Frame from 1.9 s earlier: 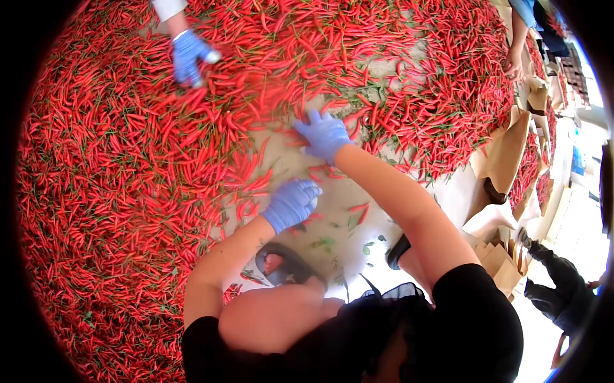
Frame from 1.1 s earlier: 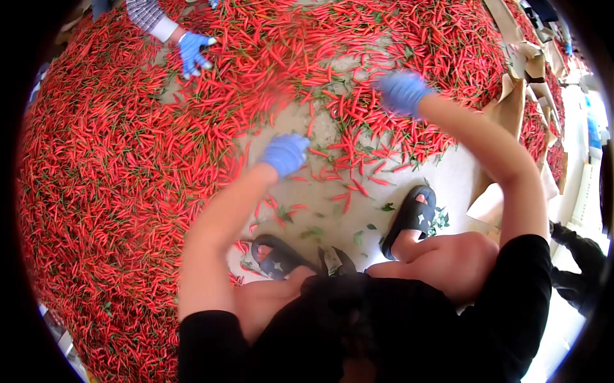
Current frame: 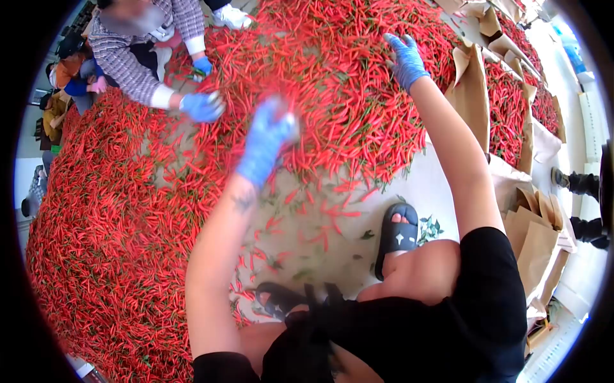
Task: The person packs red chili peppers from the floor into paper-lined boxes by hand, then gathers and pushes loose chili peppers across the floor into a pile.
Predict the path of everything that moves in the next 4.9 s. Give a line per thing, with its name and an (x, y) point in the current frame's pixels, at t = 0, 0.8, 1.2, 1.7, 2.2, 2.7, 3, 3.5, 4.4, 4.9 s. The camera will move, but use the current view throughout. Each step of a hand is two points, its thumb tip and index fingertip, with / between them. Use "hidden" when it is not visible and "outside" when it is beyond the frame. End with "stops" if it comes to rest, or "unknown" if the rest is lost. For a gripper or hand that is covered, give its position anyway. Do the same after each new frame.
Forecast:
pile of red chili peppers: (355, 86) (349, 103) (352, 91) (356, 97) (368, 108) stops
handful of red chili peppers: (334, 211) (334, 211) (334, 211) (334, 211) (334, 211) (334, 211) (334, 211) (316, 234) (338, 217) hidden
left hand: (286, 123)/(277, 110) (299, 186)/(295, 178) (320, 152)/(308, 137) (286, 201)/(282, 200) (235, 220)/(231, 219) (260, 221)/(256, 219) (268, 226)/(260, 218) (276, 247)/(270, 239) (322, 219)/(318, 212) (324, 106)/(300, 85)
right hand: (380, 41)/(387, 39) (354, 86)/(346, 78) (326, 121)/(321, 113) (342, 105)/(339, 100) (316, 187)/(303, 182) (299, 197)/(295, 193) (299, 200)/(299, 195) (303, 228)/(302, 226) (357, 215)/(354, 204) (389, 69)/(388, 65)

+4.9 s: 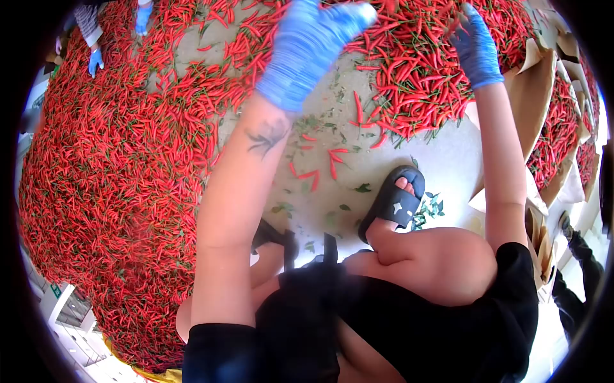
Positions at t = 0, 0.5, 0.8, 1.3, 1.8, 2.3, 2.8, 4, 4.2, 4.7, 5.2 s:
left hand: (353, 21)/outside (322, 184)/(311, 169) (308, 166)/(305, 160) (306, 149)/(302, 140) (310, 154)/(304, 141) (299, 144)/(295, 137) (255, 52)/(249, 38) (262, 182)/(259, 173) (246, 172)/(242, 164) (199, 168)/(199, 166) (254, 198)/(248, 191)
right hand: (458, 15)/(456, 11) (339, 174)/(333, 162) (340, 162)/(333, 155) (344, 164)/(342, 158) (356, 150)/(350, 145) (353, 108)/(358, 104) (436, 12)/(429, 13) (345, 127)/(342, 125) (338, 128)/(337, 122) (273, 190)/(272, 186) (243, 197)/(244, 193)

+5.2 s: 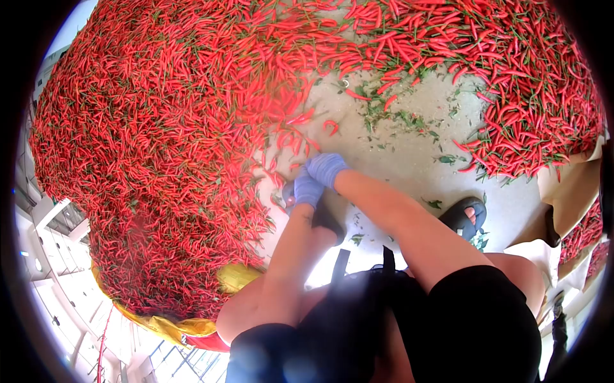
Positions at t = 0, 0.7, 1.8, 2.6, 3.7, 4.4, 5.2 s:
pile of red chili peppers: (489, 67) (489, 67) (503, 43) (503, 41) (532, 77) (531, 66) (531, 66)
left hand: (321, 173)/(316, 162) (319, 135)/(303, 135) (377, 85)/(384, 69) (373, 46)/(363, 17) (512, 80)/(508, 82) (462, 152)/(469, 146) (461, 140)/(456, 129)
right hand: (314, 169)/(314, 165) (324, 131)/(329, 126) (422, 74)/(426, 71) (373, 118)/(368, 108) (550, 122)/(544, 114) (512, 125)/(509, 118) (539, 127)/(537, 126)

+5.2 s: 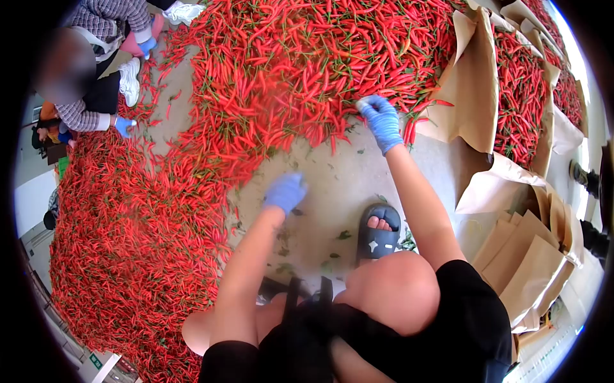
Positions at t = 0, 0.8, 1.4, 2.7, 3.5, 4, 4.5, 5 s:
pile of red chili peppers: (317, 67) (316, 60) (307, 69) (322, 60) (314, 46) (314, 46) (314, 46) (316, 36)
left hand: (306, 184)/(302, 177) (324, 128)/(319, 122) (294, 136)/(297, 136) (323, 132)/(330, 123) (244, 109)/(235, 94) (210, 78)/(208, 76) (284, 35)/(254, 21) (272, 33)/(258, 29)
right hand: (360, 105)/(361, 105) (342, 116)/(346, 109) (366, 103)/(365, 113) (377, 120)/(380, 117) (382, 69)/(399, 43) (334, 31)/(330, 22) (378, 13)/(381, 8) (341, 26)/(370, 26)

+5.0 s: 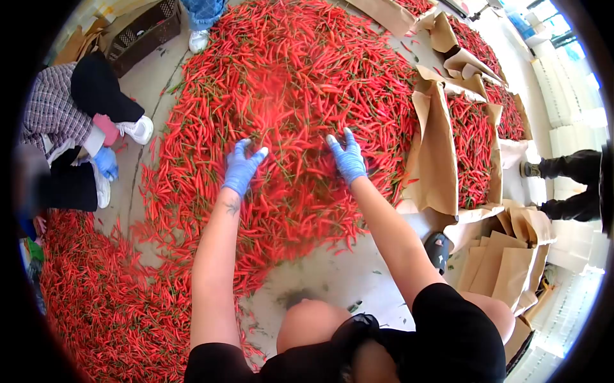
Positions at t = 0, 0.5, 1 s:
left hand: (265, 152)/(245, 142) (261, 160)/(247, 150) (267, 174)/(253, 157)
right hand: (329, 140)/(349, 131) (330, 144)/(340, 137) (314, 150)/(325, 146)

